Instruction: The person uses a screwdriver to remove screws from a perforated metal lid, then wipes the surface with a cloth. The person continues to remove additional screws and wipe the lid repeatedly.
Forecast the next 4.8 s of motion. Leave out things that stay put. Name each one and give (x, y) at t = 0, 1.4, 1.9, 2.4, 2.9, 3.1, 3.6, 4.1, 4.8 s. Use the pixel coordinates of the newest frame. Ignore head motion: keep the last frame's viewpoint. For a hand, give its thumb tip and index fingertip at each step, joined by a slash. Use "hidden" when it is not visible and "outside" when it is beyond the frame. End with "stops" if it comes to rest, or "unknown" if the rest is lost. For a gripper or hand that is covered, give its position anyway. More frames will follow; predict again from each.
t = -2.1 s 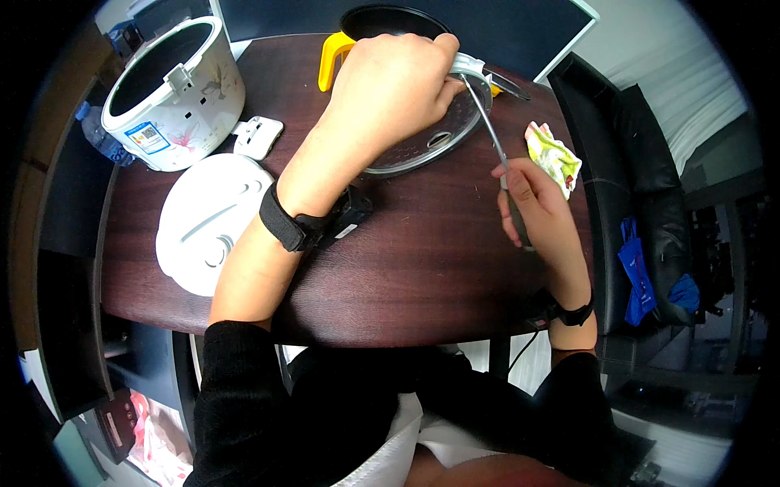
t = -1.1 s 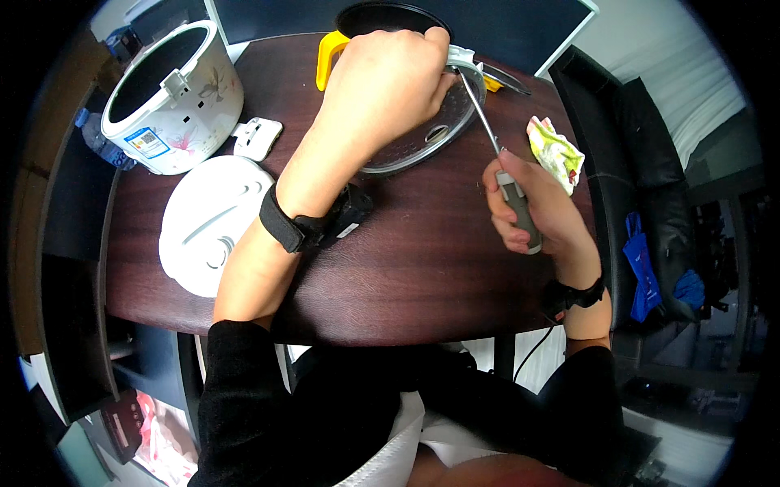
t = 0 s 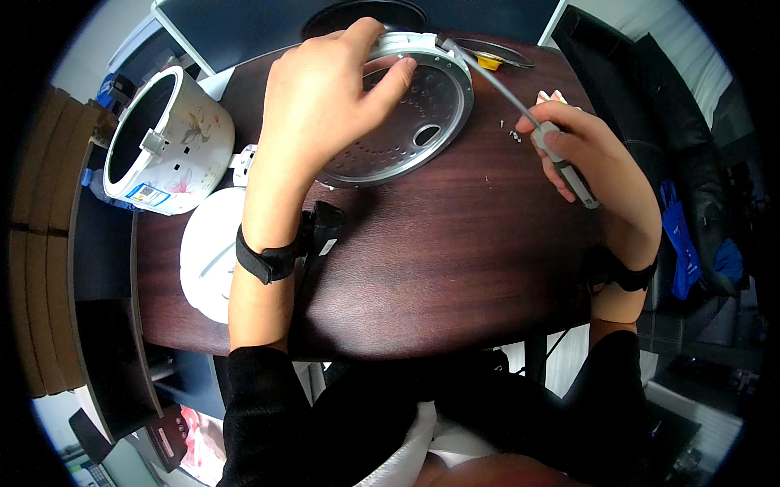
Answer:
screwdriver with gray and white handle: (536, 125) (486, 149) (490, 158) (499, 137) (473, 159) (474, 170) (512, 133) (492, 159) (523, 129)
left hand: (409, 66)/(376, 41) (395, 64)/(364, 57) (395, 64)/(367, 52) (398, 67)/(370, 50) (399, 65)/(367, 55) (399, 67)/(370, 54) (406, 70)/(379, 53) (401, 68)/(371, 54) (406, 70)/(386, 42)
right hand: (540, 137)/(521, 133) (467, 164)/(465, 158) (483, 156)/(458, 160) (487, 148)/(491, 138) (460, 164)/(442, 170) (472, 160)/(434, 174) (502, 154)/(505, 122) (484, 157)/(451, 161) (518, 143)/(530, 135)

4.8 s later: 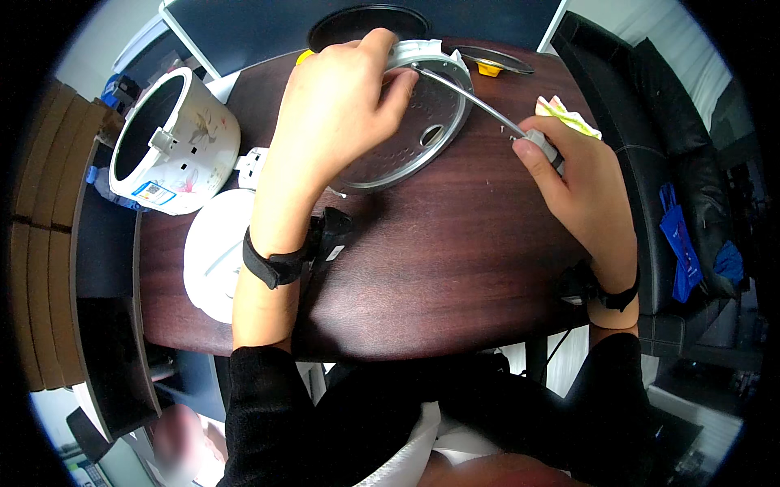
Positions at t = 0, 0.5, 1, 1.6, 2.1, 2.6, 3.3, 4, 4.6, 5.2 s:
screwdriver with gray and white handle: (522, 131) (534, 130) (496, 149) (500, 139) (501, 150) (511, 152) (489, 159) (499, 134) (494, 137) (484, 156)
left hand: (410, 75)/(390, 48) (419, 77)/(391, 66) (404, 72)/(381, 52) (402, 66)/(373, 59) (407, 67)/(378, 58) (409, 68)/(382, 59) (402, 70)/(381, 49) (395, 65)/(376, 45) (394, 68)/(376, 48) (392, 79)/(369, 55)
right hand: (517, 145)/(528, 137) (529, 148)/(547, 140) (499, 143)/(495, 181) (496, 140)/(504, 169) (511, 134)/(497, 179) (520, 137)/(507, 182) (496, 142)/(482, 193) (493, 138)/(510, 164) (497, 130)/(505, 175) (496, 132)/(485, 196)

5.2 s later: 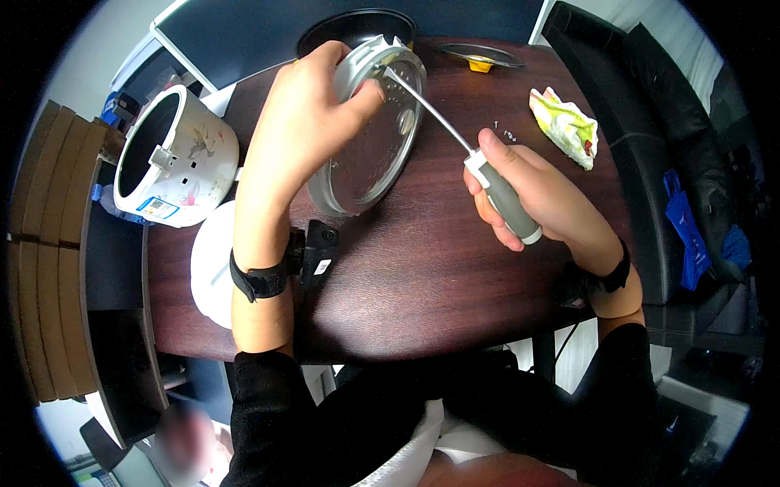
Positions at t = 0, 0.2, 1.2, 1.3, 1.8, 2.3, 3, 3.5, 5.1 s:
perforated metal lid with white rim: (368, 129) (369, 128) (379, 77) (383, 83) (380, 97) (373, 81) (370, 69) (384, 95) (440, 131)
screwdriver with gray and white handle: (472, 153) (473, 150) (489, 150) (495, 133) (507, 118) (484, 144) (479, 150) (560, 87) (541, 86)
left hand: (376, 85)/(353, 62) (384, 83)/(359, 59) (381, 53)/(358, 22) (381, 56)/(359, 28) (375, 64)/(359, 35) (375, 55)/(348, 25) (383, 58)/(360, 25) (385, 52)/(361, 37) (435, 80)/(392, 54)
right hand: (482, 129)/(475, 194) (480, 127)/(478, 187) (505, 130)/(496, 204) (493, 142)/(505, 176) (493, 144)/(516, 138) (483, 149)/(487, 197) (497, 130)/(488, 205) (540, 102)/(537, 131) (504, 106)/(515, 93)

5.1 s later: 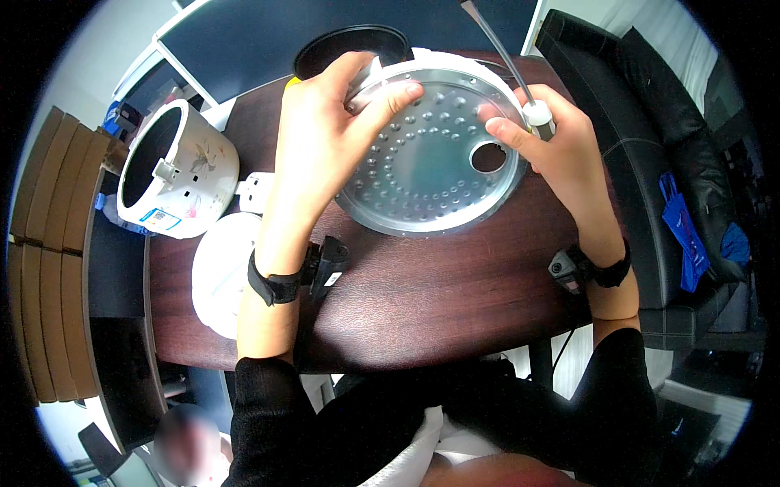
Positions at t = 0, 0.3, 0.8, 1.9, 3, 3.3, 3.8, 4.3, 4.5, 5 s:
perforated metal lid with white rim: (429, 146) (435, 146) (434, 148) (427, 148) (385, 151) (377, 152) (377, 151) (371, 155) (369, 155) (362, 158)
screwdriver with gray and white handle: (529, 97) (533, 97) (533, 103) (509, 112) (520, 127) (488, 176) (483, 196) stops
left hand: (422, 97)/(382, 73) (428, 96)/(385, 76) (430, 98)/(392, 71) (414, 113)/(395, 83) (372, 101)/(351, 96) (365, 99)/(343, 94) (372, 100)/(347, 86) (372, 91)/(344, 91) (367, 95)/(341, 99) (370, 105)/(340, 79)
right hand: (490, 119)/(502, 106) (493, 112)/(505, 102) (494, 118)/(503, 105) (481, 135)/(488, 116) (508, 140)/(527, 133) (490, 189)/(496, 173) (507, 151)/(515, 147) (511, 152)/(517, 153) (508, 151)/(516, 152) (508, 141)/(514, 145)

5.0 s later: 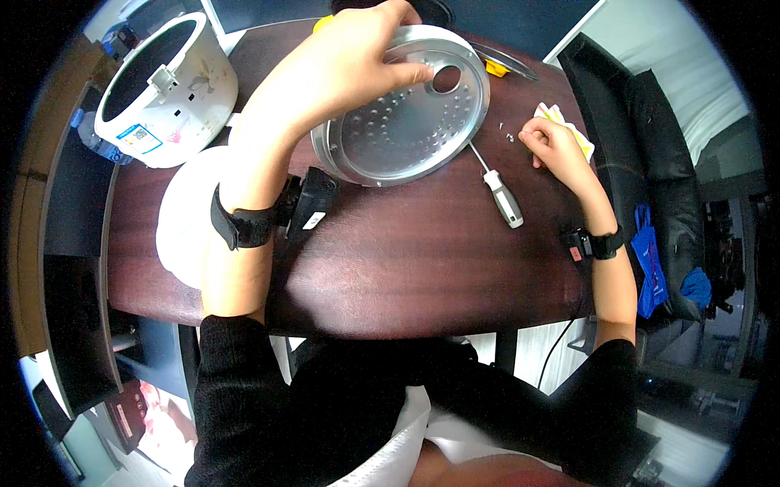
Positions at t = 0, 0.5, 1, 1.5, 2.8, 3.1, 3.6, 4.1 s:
perforated metal lid with white rim: (401, 107) (409, 110) (418, 114) (420, 116) (437, 118) stops
small silver screw: (519, 135) (460, 70) (477, 70) (473, 69) (478, 77) stops
left hand: (429, 58)/(403, 24) (444, 79)/(449, 55) (466, 72)/(463, 52) (464, 74)/(471, 46) (473, 83)/(482, 36) (471, 84)/(480, 41) stops
right hand: (520, 135)/(524, 140) (465, 68)/(449, 74) (474, 71)/(464, 76) (476, 70)/(459, 73) (478, 80)/(484, 78) (476, 80)/(485, 81) stops

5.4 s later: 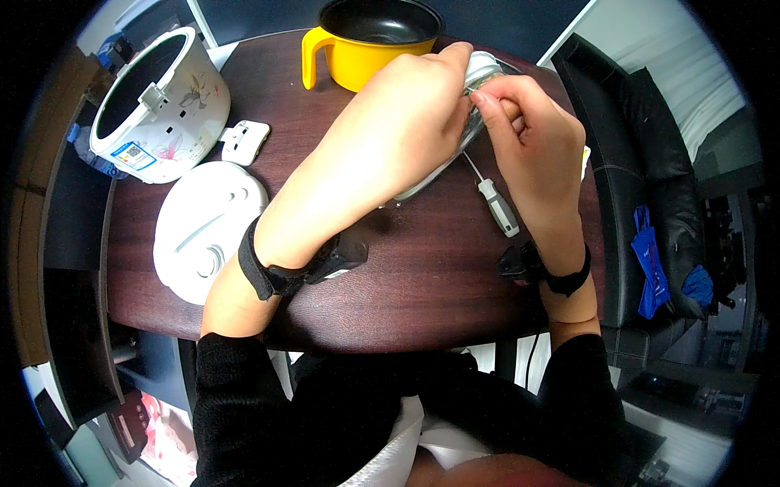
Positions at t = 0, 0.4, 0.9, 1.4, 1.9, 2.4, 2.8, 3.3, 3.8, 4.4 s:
perforated metal lid with white rim: (433, 130) (433, 131) (433, 131) (435, 132) (436, 132) (435, 133) (435, 133) (435, 128) (389, 114) (384, 115)
screwdriver with gray and white handle: (487, 189) (487, 189) (487, 189) (487, 189) (487, 189) (487, 189) (487, 189) (490, 188) (492, 188) (553, 147)
left hand: (461, 100)/(472, 55) (460, 101)/(472, 56) (459, 102)/(472, 56) (460, 102)/(473, 56) (459, 104)/(476, 59) (459, 107)/(474, 60) (460, 107)/(476, 61) (453, 101)/(462, 51) (415, 75)/(420, 28) (420, 71)/(414, 34)
right hand: (476, 97)/(487, 96) (476, 95)/(481, 92) (476, 92)/(480, 94) (479, 94)/(488, 97) (481, 95)/(488, 101) (487, 99)/(492, 103) (480, 100)/(489, 106) (520, 117)/(530, 129) (496, 206)/(506, 194) (562, 180)/(576, 155)

